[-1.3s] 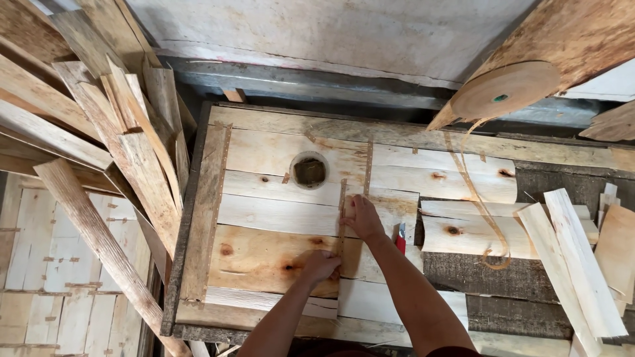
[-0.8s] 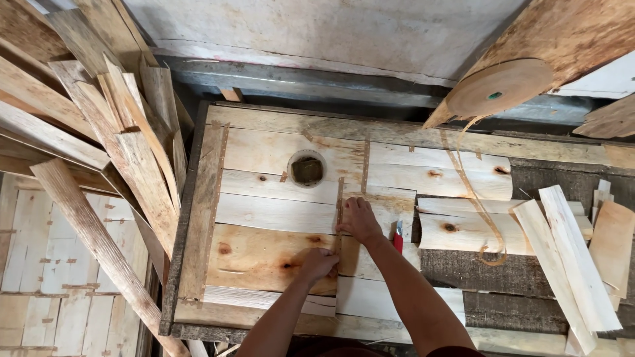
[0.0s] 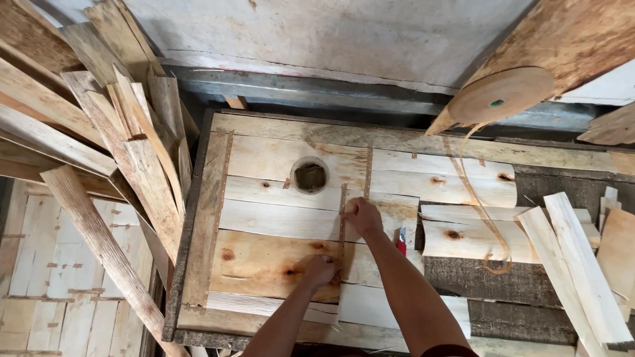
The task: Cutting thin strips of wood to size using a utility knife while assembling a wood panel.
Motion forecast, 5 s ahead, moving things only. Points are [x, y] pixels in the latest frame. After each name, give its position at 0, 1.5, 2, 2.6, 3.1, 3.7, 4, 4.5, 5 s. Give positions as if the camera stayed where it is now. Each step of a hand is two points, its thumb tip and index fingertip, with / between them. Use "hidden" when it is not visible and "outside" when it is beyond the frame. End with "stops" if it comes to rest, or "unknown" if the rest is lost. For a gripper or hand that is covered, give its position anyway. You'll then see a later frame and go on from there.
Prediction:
right hand: [339, 217]/[353, 203] [358, 272]/[359, 249] [352, 245]/[356, 241] [339, 241]/[349, 240] [346, 235]/[347, 235] [343, 235]/[346, 236] [340, 237]/[347, 238] [342, 235]/[343, 237] [338, 242]/[350, 242]

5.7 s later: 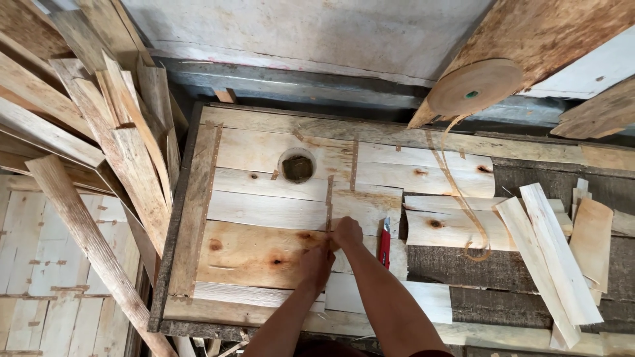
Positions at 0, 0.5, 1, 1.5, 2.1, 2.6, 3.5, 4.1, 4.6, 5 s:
left hand: [330, 252]/[325, 243] [339, 260]/[336, 249] [308, 236]/[307, 233] [303, 236]/[302, 229] [301, 240]/[298, 229] [303, 241]/[301, 233] [305, 246]/[303, 237] stops
right hand: [323, 237]/[341, 232] [325, 237]/[342, 232] [330, 230]/[337, 229] [313, 199]/[315, 188] [293, 187]/[300, 175] [324, 248]/[325, 226] [331, 260]/[326, 243] [328, 248]/[333, 225] [337, 237]/[336, 226] [326, 231]/[338, 225]

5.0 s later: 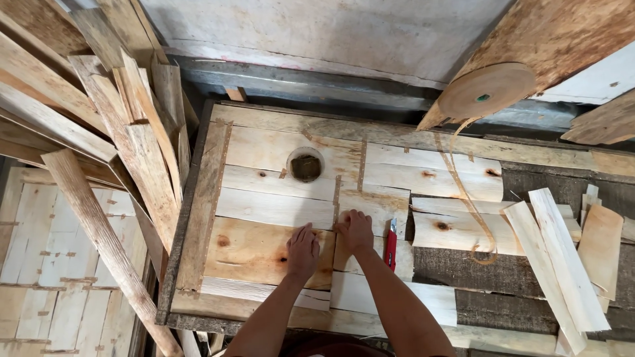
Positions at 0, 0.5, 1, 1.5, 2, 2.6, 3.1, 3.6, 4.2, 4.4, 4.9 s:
left hand: [316, 240]/[314, 234] [316, 238]/[314, 235] [317, 239]/[315, 235] [318, 238]/[315, 234] [320, 241]/[318, 238] [335, 257]/[332, 254] [335, 250]/[333, 246] [336, 250]/[335, 249] stops
right hand: [336, 226]/[348, 220] [334, 230]/[347, 219] [340, 237]/[345, 224] [340, 236]/[344, 228] [349, 239]/[352, 230] [389, 259]/[405, 247] [399, 259]/[406, 246] [401, 259]/[406, 247] [408, 259]/[406, 246] [410, 259]/[407, 247] [404, 260]/[407, 246]

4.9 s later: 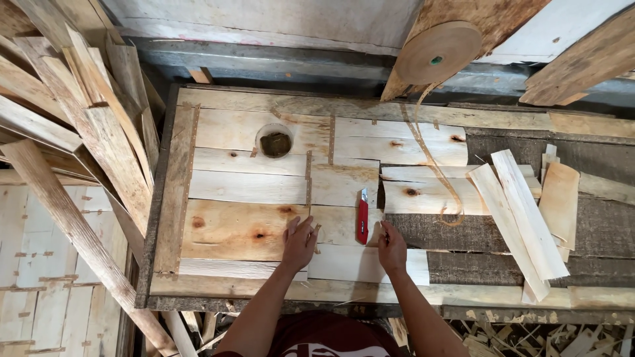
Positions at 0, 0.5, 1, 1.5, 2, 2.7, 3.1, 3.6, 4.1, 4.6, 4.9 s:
left hand: [316, 234]/[315, 231] [320, 234]/[317, 232] [330, 241]/[327, 240] [330, 243]/[328, 240] [328, 246]/[328, 239] [329, 248]/[330, 233] [329, 250]/[331, 236] [330, 251]/[332, 236] [331, 249]/[332, 233] [301, 215]/[301, 220] [306, 215]/[305, 216]
right hand: [381, 235]/[383, 221] [378, 235]/[382, 220] [373, 233]/[377, 219] [379, 232]/[380, 218] [344, 224]/[340, 213] [311, 212]/[308, 207] [317, 221]/[307, 208] [321, 225]/[310, 218] [326, 224]/[310, 212] [326, 207]/[326, 206] [309, 213]/[307, 207]

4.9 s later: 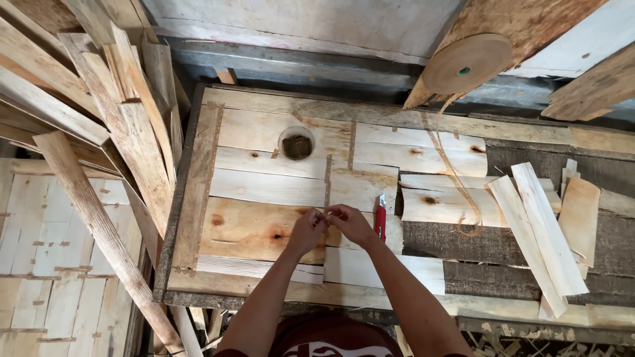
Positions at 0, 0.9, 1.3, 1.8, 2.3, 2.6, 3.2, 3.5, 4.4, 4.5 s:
red utility knife: [380, 219] [380, 219] [380, 219] [380, 219] [380, 219] [380, 219] [381, 211] [384, 212] [401, 254] [397, 257]
left hand: [325, 218]/[323, 220] [330, 246]/[329, 235] [330, 250]/[328, 247] [326, 260]/[324, 243] [327, 258]/[324, 242] [328, 257]/[325, 251] [312, 221]/[303, 215] [355, 262]/[355, 246] [363, 271]/[359, 246] [362, 272]/[359, 246]
right hand: [328, 217]/[326, 211] [400, 239]/[401, 231] [393, 256]/[409, 238] [384, 273]/[393, 250] [383, 273]/[391, 252] [383, 271]/[391, 249] [368, 219]/[383, 207] [376, 219]/[386, 208] [398, 263]/[394, 251] [396, 267]/[390, 256]

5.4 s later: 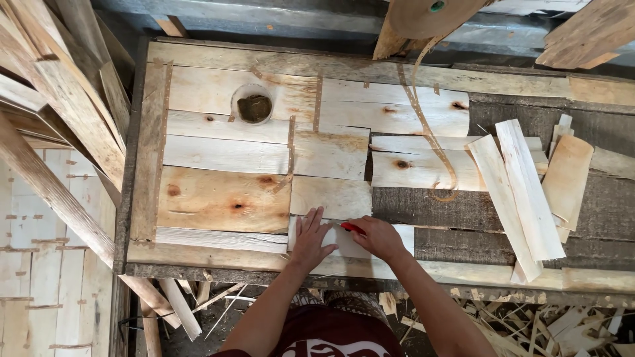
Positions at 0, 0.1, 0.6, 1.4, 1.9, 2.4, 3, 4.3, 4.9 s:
red utility knife: [352, 228] [350, 228] [351, 227] [350, 228] [353, 227] [355, 225] [361, 225] [368, 225] [374, 225]
right hand: [352, 232]/[349, 222] [350, 233]/[346, 222] [349, 231]/[346, 220] [350, 232]/[345, 222] [352, 230]/[349, 223] [356, 229]/[349, 220] [361, 229]/[356, 220] [370, 229]/[366, 221] [374, 229]/[373, 222]

